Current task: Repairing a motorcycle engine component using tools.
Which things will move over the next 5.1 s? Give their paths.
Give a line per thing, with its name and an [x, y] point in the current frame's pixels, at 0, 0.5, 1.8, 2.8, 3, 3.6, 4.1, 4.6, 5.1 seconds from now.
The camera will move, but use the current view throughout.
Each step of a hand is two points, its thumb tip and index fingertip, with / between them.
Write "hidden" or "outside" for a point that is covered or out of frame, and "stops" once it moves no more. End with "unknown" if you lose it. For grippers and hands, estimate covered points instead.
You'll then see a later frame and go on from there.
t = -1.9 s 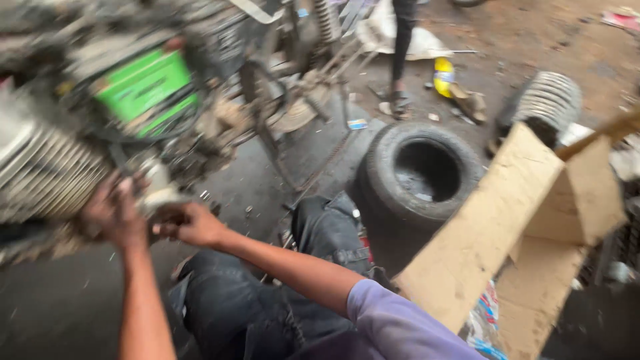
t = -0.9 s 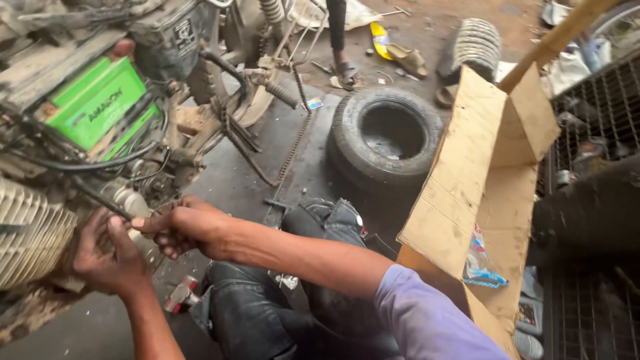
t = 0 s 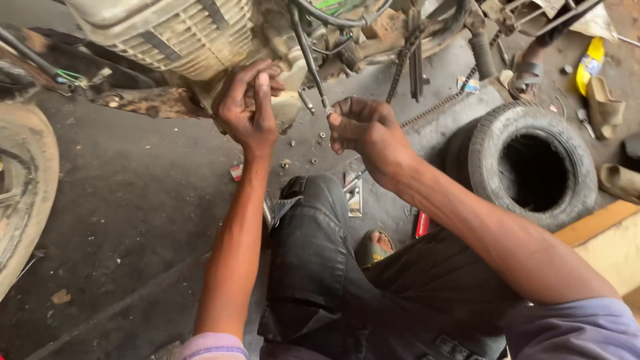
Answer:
black cable with ring terminal: [307, 55] [306, 52] [306, 52] [306, 52] [306, 52] [324, 55] [324, 46] [286, 36] [285, 20]
left hand: [263, 74]/[269, 61] [260, 74]/[265, 62] [254, 75]/[256, 62] [319, 109]/[294, 84] [320, 114]/[299, 92] [324, 92]/[318, 64] [343, 85]/[328, 62] [318, 103]/[313, 70] [287, 95]/[301, 74]
right hand: [330, 117]/[333, 122] [362, 112]/[348, 111] [335, 149]/[300, 119] [342, 139]/[326, 103] [344, 145]/[327, 108] [372, 156]/[351, 124] [363, 157]/[338, 119] [345, 144]/[318, 114] [348, 138]/[320, 105]

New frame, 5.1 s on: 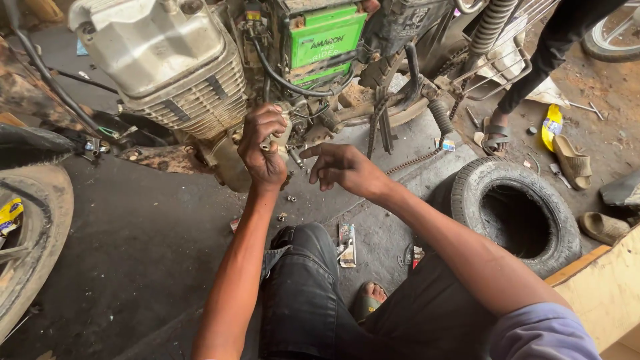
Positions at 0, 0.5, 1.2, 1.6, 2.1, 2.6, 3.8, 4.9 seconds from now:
black cable with ring terminal: [266, 95] [266, 96] [267, 102] [266, 109] [266, 109] [266, 109] [268, 105] [262, 107]
left hand: [270, 144]/[281, 131] [285, 151]/[290, 134] [293, 155]/[293, 138] [291, 165]/[291, 150] [274, 168]/[267, 155] [277, 163]/[265, 154] [263, 165]/[258, 139] [259, 172]/[228, 156]
right hand: [326, 180]/[301, 156] [332, 180]/[301, 164] [318, 202]/[297, 191] [321, 193]/[307, 186] [305, 184]/[291, 171] [285, 155]/[278, 146] [259, 145]/[263, 140] [255, 144]/[268, 141]

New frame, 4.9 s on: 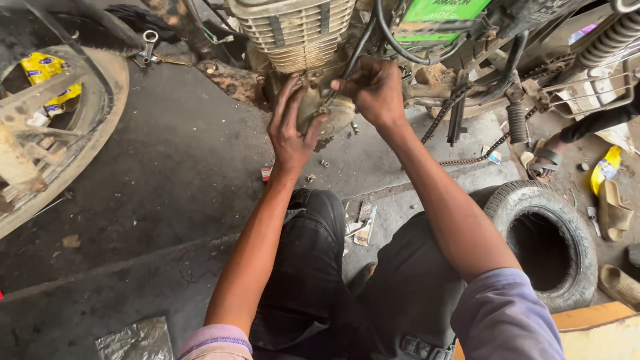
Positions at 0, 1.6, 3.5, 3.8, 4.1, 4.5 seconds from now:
right hand: [333, 85]/[347, 86] [397, 83]/[400, 90] [406, 84]/[405, 95] [386, 86]/[388, 96] [377, 88]/[380, 99] [368, 89]/[378, 94]

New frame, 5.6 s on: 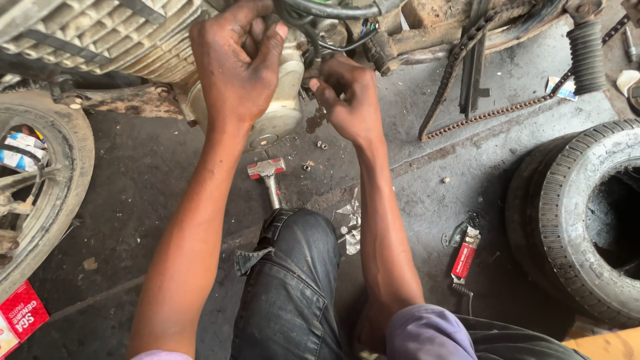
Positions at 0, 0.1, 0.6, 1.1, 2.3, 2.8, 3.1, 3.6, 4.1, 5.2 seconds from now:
black cable with ring terminal: [308, 35] [309, 32] [229, 31] [247, 54] [247, 54] [247, 54] [247, 54] [247, 54] [256, 62] [215, 93]
left hand: [282, 22]/[282, 13] [278, 19]/[276, 13] [193, 64]/[227, 48] [215, 61]/[166, 26] [232, 50]/[182, 8] [239, 52]/[190, 14] [242, 50]/[196, 12] [231, 57]/[210, 25] [227, 52]/[230, 26] [222, 63]/[220, 32]
right hand: [318, 81]/[320, 85] [318, 77]/[321, 90] [148, 195]/[166, 175] [248, 38]/[249, 43] [240, 77]/[247, 78] [237, 76]/[239, 91] [243, 74]/[244, 88] [245, 108]/[246, 71] [256, 150]/[264, 141] [256, 159]/[263, 156]

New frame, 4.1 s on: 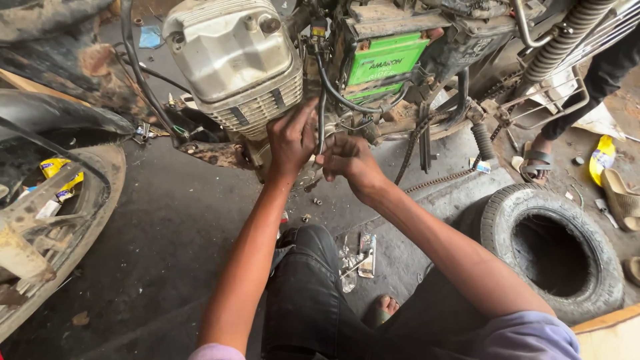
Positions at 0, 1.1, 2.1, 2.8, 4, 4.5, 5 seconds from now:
black cable with ring terminal: [322, 115] [319, 119] [321, 118] [318, 115] [321, 120] [317, 129] [317, 129]
right hand: [319, 159]/[324, 155] [318, 166]/[320, 165] [314, 164]/[316, 170] [311, 166]/[315, 171] [316, 169]/[317, 170] [333, 134]/[340, 142] [334, 165]/[339, 166]

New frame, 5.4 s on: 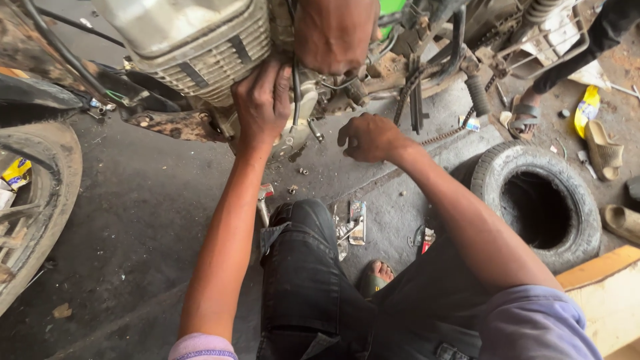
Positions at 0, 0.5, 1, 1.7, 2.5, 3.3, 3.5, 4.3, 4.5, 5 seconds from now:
black cable with ring terminal: [297, 90] [297, 90] [297, 90] [317, 69] [304, 63] [310, 61] [310, 66] [325, 73] [315, 73] [335, 81]
left hand: [285, 62]/[288, 60] [289, 62]/[291, 64] [291, 63]/[293, 60] [287, 57]/[290, 55] [285, 66]/[289, 53] [284, 64]/[289, 56] [285, 67]/[289, 62] [280, 62]/[285, 52] [283, 61]/[289, 52] [329, 77]/[318, 63]
right hand: [348, 153]/[343, 145] [344, 136]/[339, 129] [300, 167]/[289, 157] [333, 108]/[332, 115] [344, 73]/[337, 84] [337, 59]/[348, 69] [330, 66]/[342, 67] [336, 100]/[339, 101] [325, 116]/[328, 117] [342, 106]/[338, 106]

